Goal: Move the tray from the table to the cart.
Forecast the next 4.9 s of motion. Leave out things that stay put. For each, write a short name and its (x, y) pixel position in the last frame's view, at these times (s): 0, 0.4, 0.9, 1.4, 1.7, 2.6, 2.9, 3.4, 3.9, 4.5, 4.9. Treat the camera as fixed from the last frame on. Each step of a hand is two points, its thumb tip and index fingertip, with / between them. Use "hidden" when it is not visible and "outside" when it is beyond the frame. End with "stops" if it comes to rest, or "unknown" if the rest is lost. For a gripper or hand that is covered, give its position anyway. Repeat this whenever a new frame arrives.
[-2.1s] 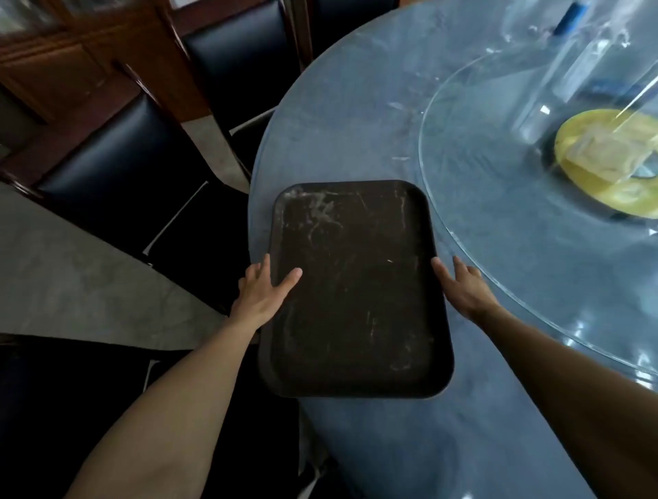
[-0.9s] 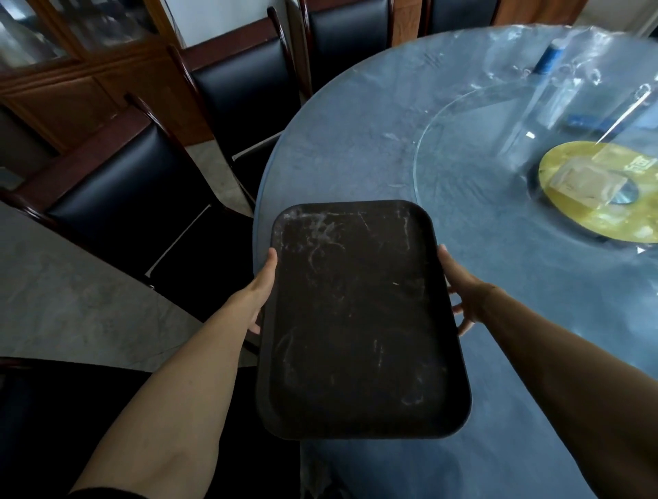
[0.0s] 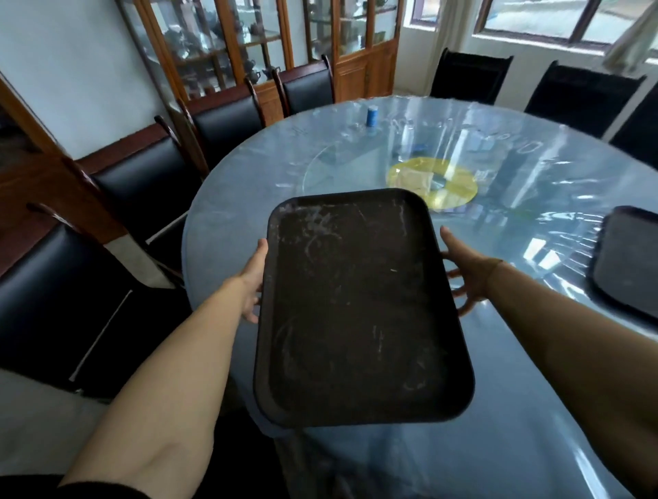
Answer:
dark brown tray with white scuffs: (358, 298) (479, 346) outside hidden hidden hidden hidden hidden hidden hidden hidden
left hand: (268, 236)/(288, 275) (391, 247)/(395, 292) outside outside unknown
right hand: (445, 224)/(432, 261) (644, 285)/(591, 324) outside unknown

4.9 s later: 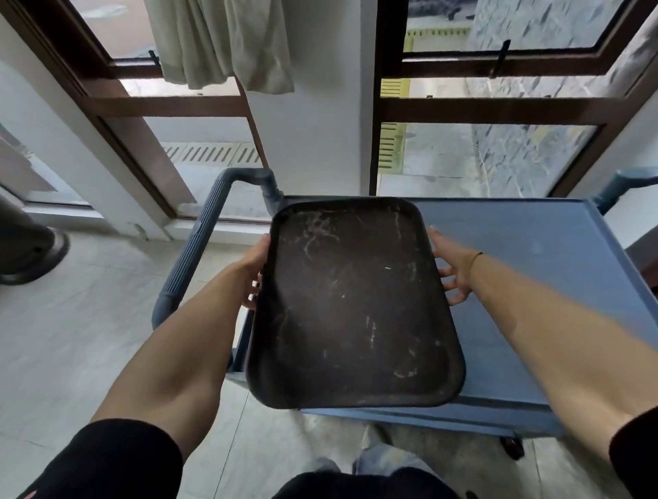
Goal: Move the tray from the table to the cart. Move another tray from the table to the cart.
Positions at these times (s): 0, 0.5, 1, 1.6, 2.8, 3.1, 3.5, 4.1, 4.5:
dark brown tray with white scuffs: (354, 295) (335, 297) (332, 300) (334, 300) (326, 319) (326, 319) (326, 319) (326, 319) hidden
left hand: (277, 231)/(283, 273) (271, 239)/(276, 275) (273, 252)/(261, 269) (265, 252)/(259, 273) (381, 243)/(375, 206) (371, 270)/(351, 225) (249, 381)/(210, 334) unknown
right hand: (423, 224)/(414, 264) (408, 240)/(399, 277) (405, 251)/(398, 287) (404, 259)/(417, 281) (501, 283)/(540, 256) (500, 291)/(525, 249) (378, 341)/(380, 279) outside unknown

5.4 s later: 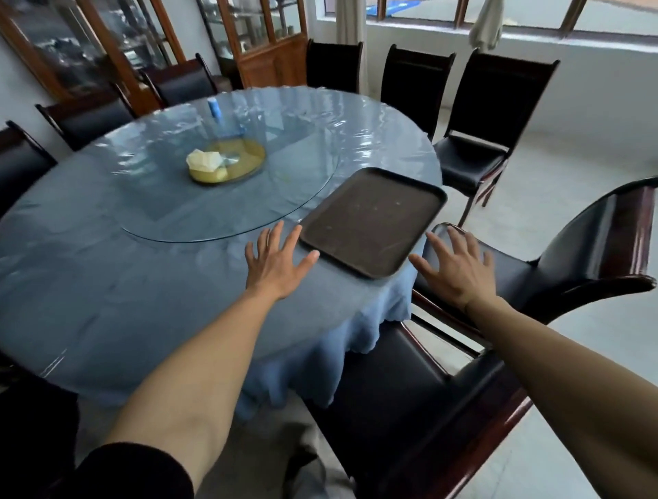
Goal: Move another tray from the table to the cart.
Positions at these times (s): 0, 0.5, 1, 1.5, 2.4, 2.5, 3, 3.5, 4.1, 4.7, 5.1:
dark brown tray with few marks: (372, 220) (372, 220) (372, 220) (372, 220) (368, 216) (368, 216) (390, 215) (463, 242) outside hidden hidden
left hand: (313, 251)/(296, 226) (318, 211)/(312, 194) (319, 201)/(314, 190) (342, 190)/(331, 187) (344, 162)/(338, 187) (344, 162)/(337, 188) (364, 146)/(357, 181) (440, 133)/(419, 185) outside/(632, 352) unknown
right hand: (413, 254)/(430, 231) (387, 236)/(412, 224) (390, 219)/(416, 215) (404, 216)/(427, 226) (432, 193)/(420, 222) (434, 191)/(422, 221) (484, 186)/(457, 216) outside/(595, 268) unknown

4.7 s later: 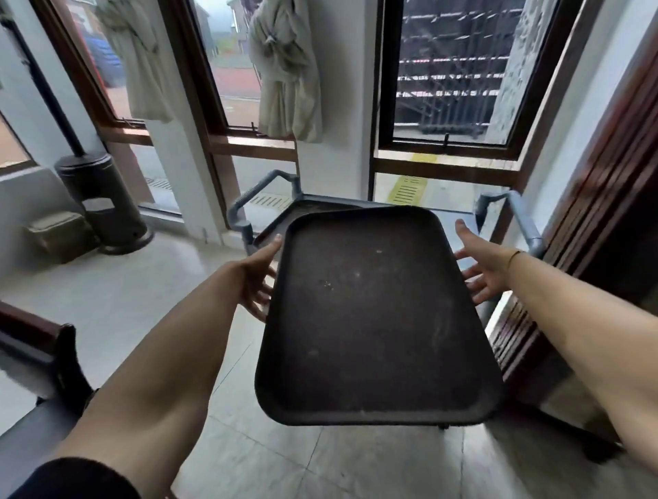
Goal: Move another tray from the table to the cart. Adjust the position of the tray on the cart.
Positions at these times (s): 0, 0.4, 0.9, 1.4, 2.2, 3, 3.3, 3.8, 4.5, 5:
dark brown tray with few marks: (372, 306) (402, 287) (410, 248) (425, 242) (429, 246) (424, 254) stops
left hand: (287, 235)/(290, 286) (335, 216)/(332, 260) (361, 191)/(354, 226) (385, 191)/(376, 222) (393, 202)/(383, 228) (388, 211)/(380, 234) (387, 214)/(380, 237) (386, 217)/(380, 237) (370, 204)/(359, 205) (311, 212)/(303, 202)
right hand: (456, 218)/(448, 263) (486, 216)/(477, 256) (474, 191)/(469, 230) (481, 193)/(478, 232) (482, 207)/(471, 234) (474, 216)/(472, 244) (474, 220)/(472, 247) (471, 226)/(477, 247) (429, 209)/(437, 213) (355, 210)/(363, 206)

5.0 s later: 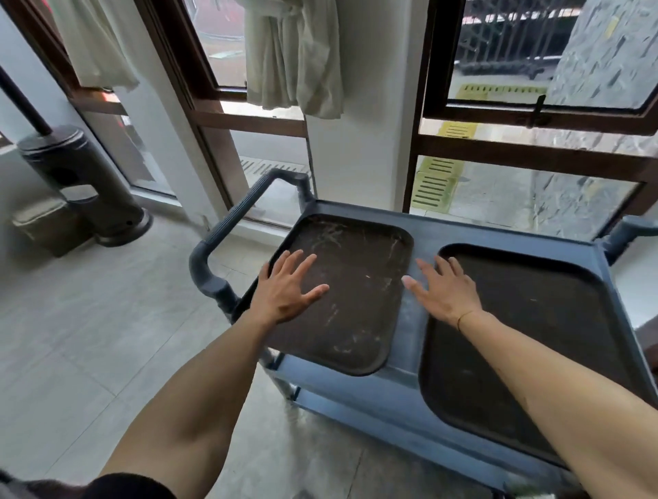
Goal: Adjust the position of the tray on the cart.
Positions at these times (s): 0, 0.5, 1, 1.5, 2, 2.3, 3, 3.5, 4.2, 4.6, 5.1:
dark brown tray with white scuffs: (334, 288) (334, 288) (334, 288) (328, 285) (329, 280) (332, 272) stops
left hand: (321, 284)/(308, 253) (270, 286)/(270, 256) (272, 317)/(280, 288) (271, 351)/(289, 315) (275, 341)/(294, 312) (279, 333)/(297, 305) (282, 335)/(298, 301) (281, 334)/(299, 309) (281, 336)/(297, 309) (280, 337)/(292, 306) (287, 322)/(295, 286)
right hand: (401, 277)/(414, 259) (337, 283)/(358, 265) (315, 324)/(334, 305) (299, 357)/(317, 328) (303, 350)/(316, 323) (307, 341)/(318, 315) (308, 342)/(314, 312) (313, 344)/(310, 319) (305, 353)/(314, 319) (300, 351)/(316, 320) (331, 330)/(350, 298)

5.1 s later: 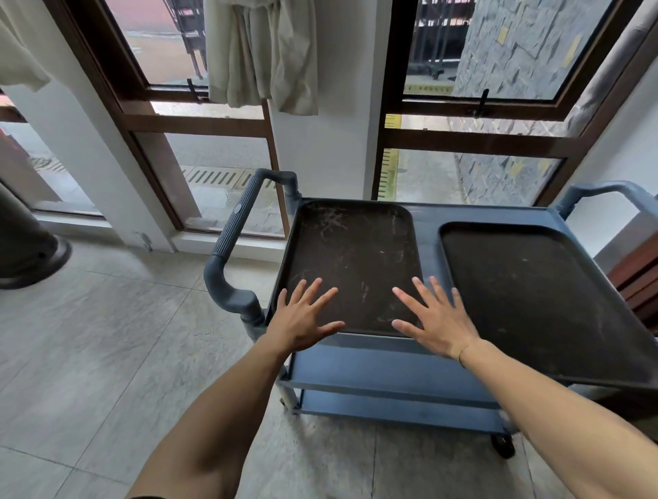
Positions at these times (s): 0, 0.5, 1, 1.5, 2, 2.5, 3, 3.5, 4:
dark brown tray with few marks: (535, 297) (535, 297) (535, 297) (535, 297) (525, 299) (525, 286) (518, 277) stops
left hand: (342, 322)/(334, 286) (409, 318)/(394, 280) (508, 331)/(479, 289) (560, 369)/(520, 318) (548, 393)/(529, 333) (545, 365)/(530, 315) (539, 352)/(523, 308) (537, 351)/(522, 306) (538, 350)/(533, 318)
right hand: (395, 320)/(396, 287) (475, 315)/(471, 280) (581, 326)/(559, 290) (609, 376)/(579, 333) (609, 389)/(582, 339) (596, 365)/(574, 321) (582, 348)/(565, 312) (574, 353)/(557, 312) (569, 352)/(557, 323)

